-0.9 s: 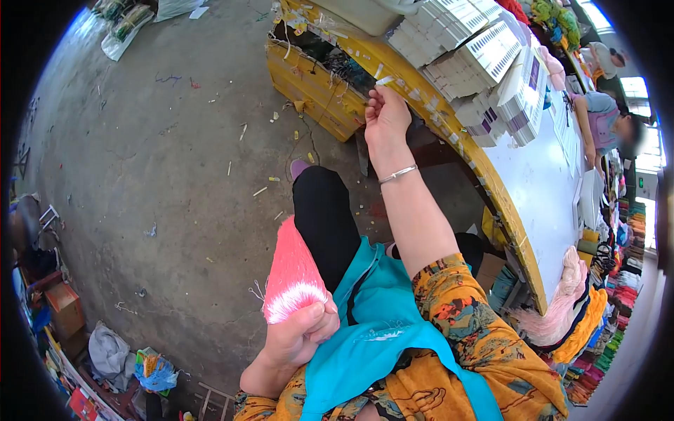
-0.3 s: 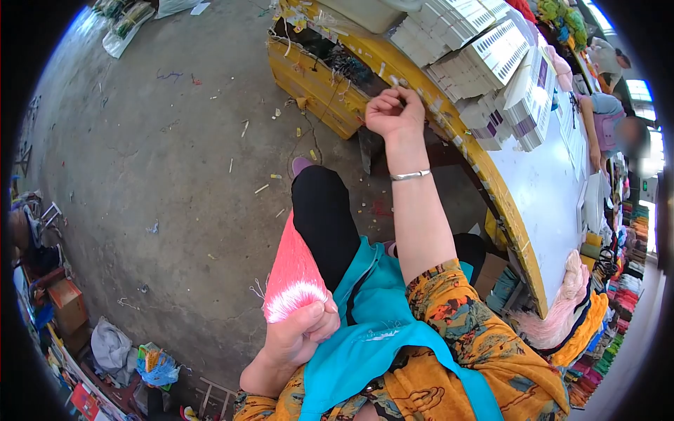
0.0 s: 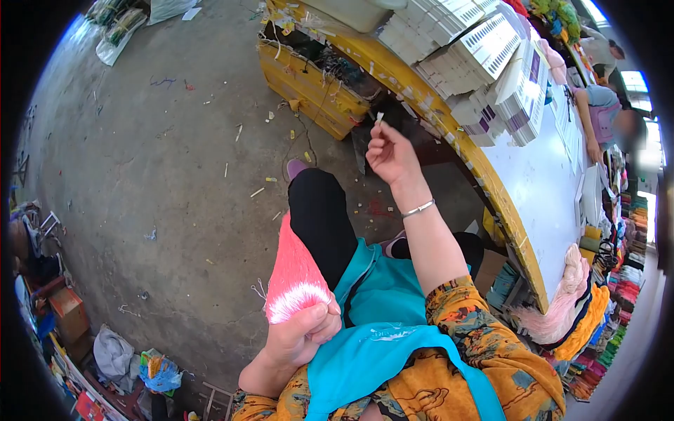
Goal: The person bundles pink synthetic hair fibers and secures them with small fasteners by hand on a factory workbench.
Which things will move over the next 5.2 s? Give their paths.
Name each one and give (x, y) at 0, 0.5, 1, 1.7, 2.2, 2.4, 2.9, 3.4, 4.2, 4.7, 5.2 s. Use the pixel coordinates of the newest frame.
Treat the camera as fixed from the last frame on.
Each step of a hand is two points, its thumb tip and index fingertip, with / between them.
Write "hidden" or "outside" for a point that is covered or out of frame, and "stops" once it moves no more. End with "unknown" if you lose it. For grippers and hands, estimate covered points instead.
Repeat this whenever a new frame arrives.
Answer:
pink synthetic hair bundle: (296, 281) (284, 260) (275, 237) (293, 258) (329, 302) (356, 331) outside (69, 281) (538, 335) (510, 337) (499, 345)
small white tape strip: (379, 118) (345, 84) hidden hidden hidden hidden hidden hidden hidden hidden hidden
left hand: (318, 308)/(334, 310) (308, 289)/(323, 292) (298, 266)/(314, 270) (300, 282)/(313, 290) (294, 322)/(314, 342) (310, 349)/(337, 375) unknown
right hand: (383, 121)/(379, 121) (342, 91)/(347, 91) (357, 72)/(357, 79) (366, 118)/(368, 117) (431, 217)/(429, 226) (444, 243)/(441, 251) (458, 257)/(454, 265) (450, 255)/(447, 263) (618, 338)/(638, 276) (508, 361)/(509, 355) (507, 344)/(509, 344)

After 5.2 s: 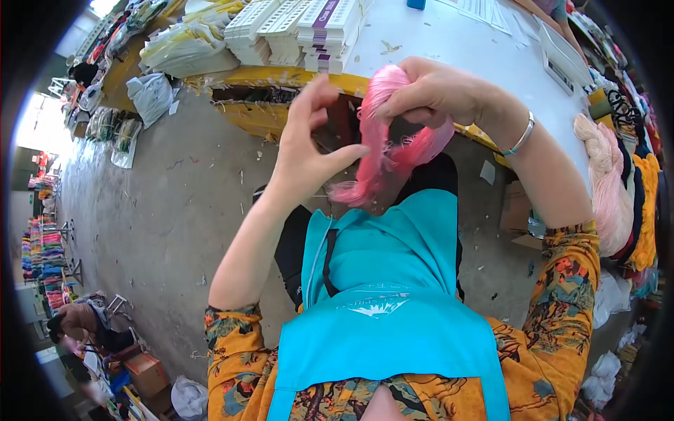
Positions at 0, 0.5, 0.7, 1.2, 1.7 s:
pink synthetic hair bundle: (381, 121) (420, 79) (406, 80) (396, 122) (512, 191)
left hand: (365, 148)/(335, 88) (392, 157)/(390, 159) (379, 178)/(377, 180) (397, 106)/(416, 106) (570, 308)/(579, 250)
right hand: (387, 114)/(403, 120) (465, 69)/(470, 79) outside/(481, 6) (423, 149)/(409, 160) (508, 216)/(470, 190)

